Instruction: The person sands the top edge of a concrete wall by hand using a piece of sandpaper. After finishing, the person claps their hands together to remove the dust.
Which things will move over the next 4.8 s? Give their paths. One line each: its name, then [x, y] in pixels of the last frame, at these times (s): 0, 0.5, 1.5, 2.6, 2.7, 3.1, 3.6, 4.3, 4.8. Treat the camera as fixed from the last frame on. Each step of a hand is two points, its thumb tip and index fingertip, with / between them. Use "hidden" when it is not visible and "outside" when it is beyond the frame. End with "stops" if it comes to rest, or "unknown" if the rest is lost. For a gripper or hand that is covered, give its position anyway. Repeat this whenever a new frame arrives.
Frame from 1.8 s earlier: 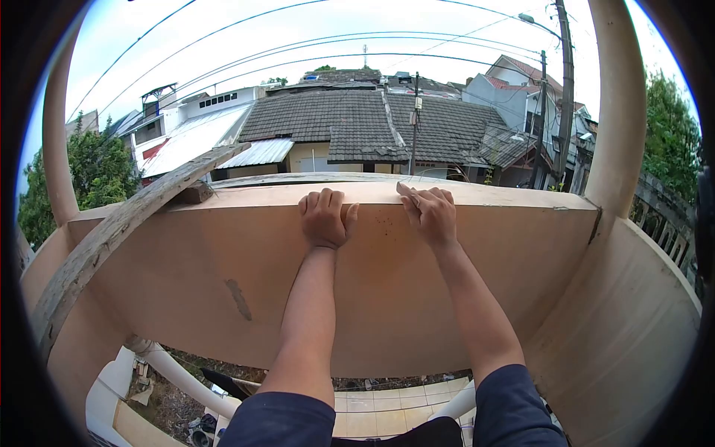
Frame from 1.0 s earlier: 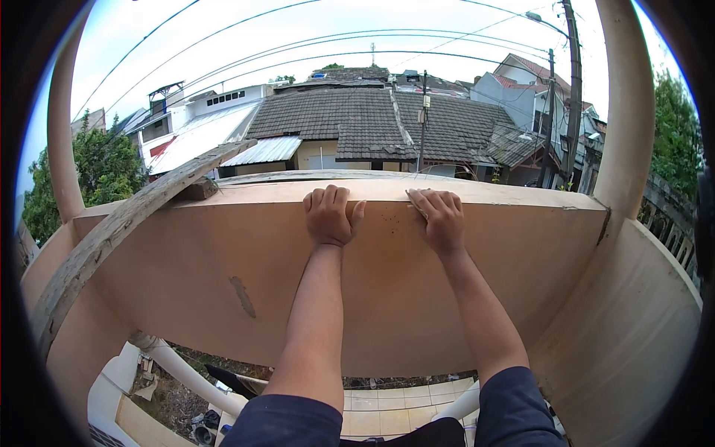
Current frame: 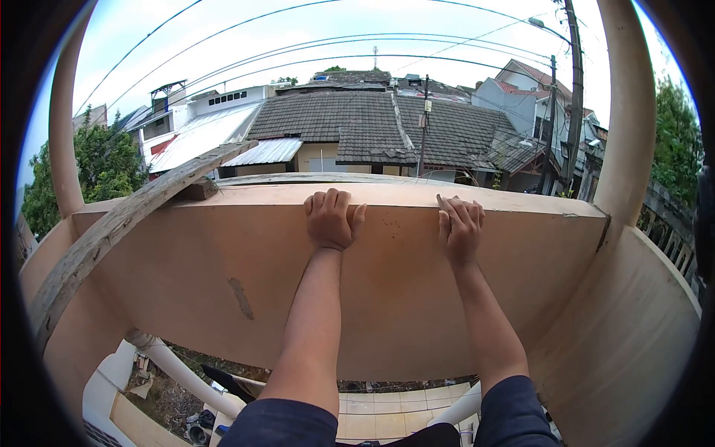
right hand: [442, 209]/[441, 198] [461, 205]/[460, 197] [440, 206]/[439, 202] [444, 206]/[449, 191] [440, 208]/[445, 193] [432, 208]/[434, 197] [427, 206]/[435, 196] [420, 209]/[432, 198] [391, 209]/[404, 196]

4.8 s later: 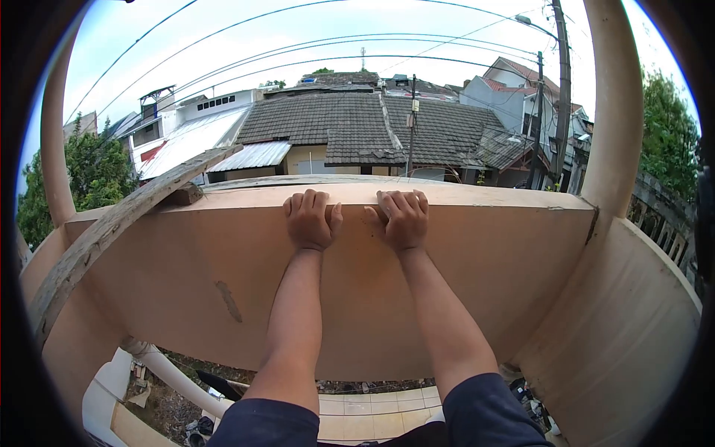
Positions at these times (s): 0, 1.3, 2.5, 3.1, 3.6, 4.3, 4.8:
left hand: [337, 206]/[326, 198] [337, 208]/[325, 200] [338, 209]/[325, 200] [336, 207]/[324, 188] [336, 206]/[319, 175] stops
right hand: [369, 208]/[382, 194] [424, 205]/[426, 195] [411, 204]/[414, 194] [398, 204]/[401, 196] [398, 207]/[400, 196] [465, 203]/[468, 190] [372, 211]/[375, 193]

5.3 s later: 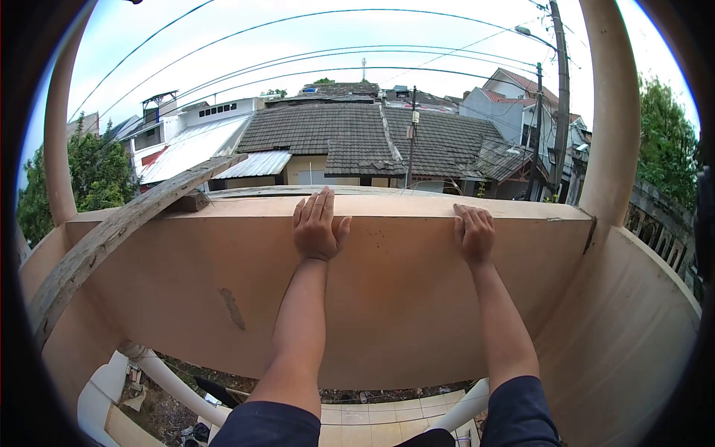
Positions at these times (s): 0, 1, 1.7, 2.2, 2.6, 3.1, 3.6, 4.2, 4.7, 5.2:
small piece of brown sandpaper: hidden hidden [335, 212] [338, 218] [336, 215] [333, 211] [350, 212] [355, 208] [299, 215] [249, 222]
right hand: [458, 217]/[458, 206] [398, 218]/[399, 206] [333, 209]/[348, 188] [347, 212]/[352, 212] [356, 217]/[357, 199] [355, 220]/[355, 194] [350, 208]/[355, 188] [353, 212]/[357, 186] [356, 197]/[376, 197] [364, 193]/[386, 198]

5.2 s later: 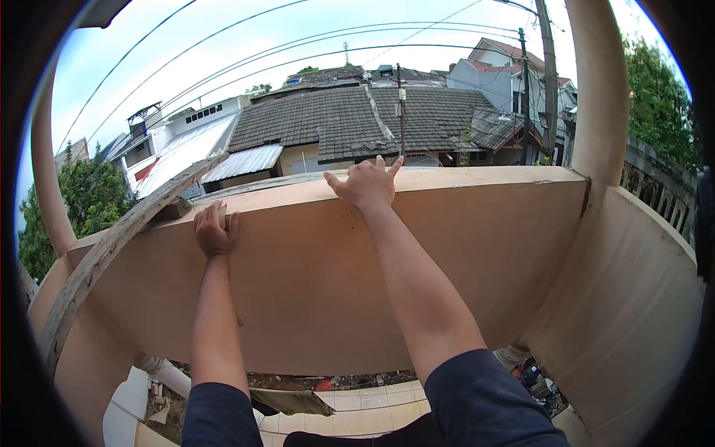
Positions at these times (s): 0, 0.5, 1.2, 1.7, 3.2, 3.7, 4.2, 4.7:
small piece of brown sandpaper: [227, 220] [223, 215] [344, 202] [292, 215] [319, 210] [314, 209] stops
left hand: [236, 211]/[224, 206] [235, 204]/[220, 207] [363, 203]/[344, 188] [305, 221]/[291, 194] [327, 202]/[321, 195] [324, 203]/[311, 199] stops
right hand: [330, 176]/[356, 178] [323, 174]/[336, 180] [343, 164]/[357, 145] unknown

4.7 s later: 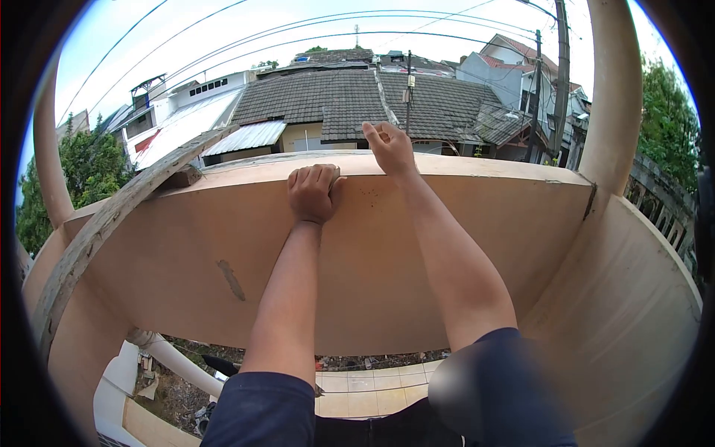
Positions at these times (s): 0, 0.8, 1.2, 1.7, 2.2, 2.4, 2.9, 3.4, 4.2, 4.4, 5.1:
left hand: [343, 177]/[333, 171] [446, 134]/[440, 127] [390, 112]/[389, 105] unknown
right hand: [363, 128]/[369, 136] [501, 130]/[503, 128] [506, 121]/[509, 119] unknown

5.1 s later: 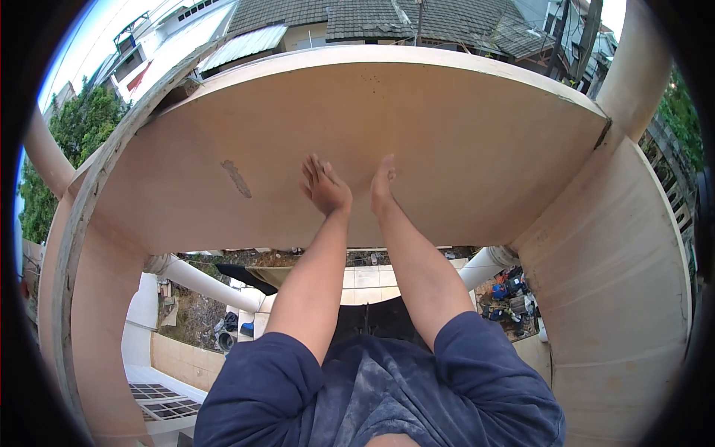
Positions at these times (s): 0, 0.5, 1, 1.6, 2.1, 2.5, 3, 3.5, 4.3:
small piece of brown sandpaper: hidden [316, 39] [323, 96] hidden hidden hidden hidden hidden hidden
left hand: [327, 165]/[312, 154] [329, 32]/[311, 18] [337, 96]/[319, 76] [339, 254]/[327, 242] [340, 254]/[329, 242] [336, 181]/[319, 161] outside [355, 189]/[339, 172] [337, 207]/[326, 195]
right hand: [389, 155]/[392, 169] outside/[407, 15] [375, 79]/[398, 61] [361, 262]/[378, 245] [365, 263]/[383, 251] [337, 171]/[363, 131] outside [370, 177]/[395, 161] [366, 207]/[383, 197]

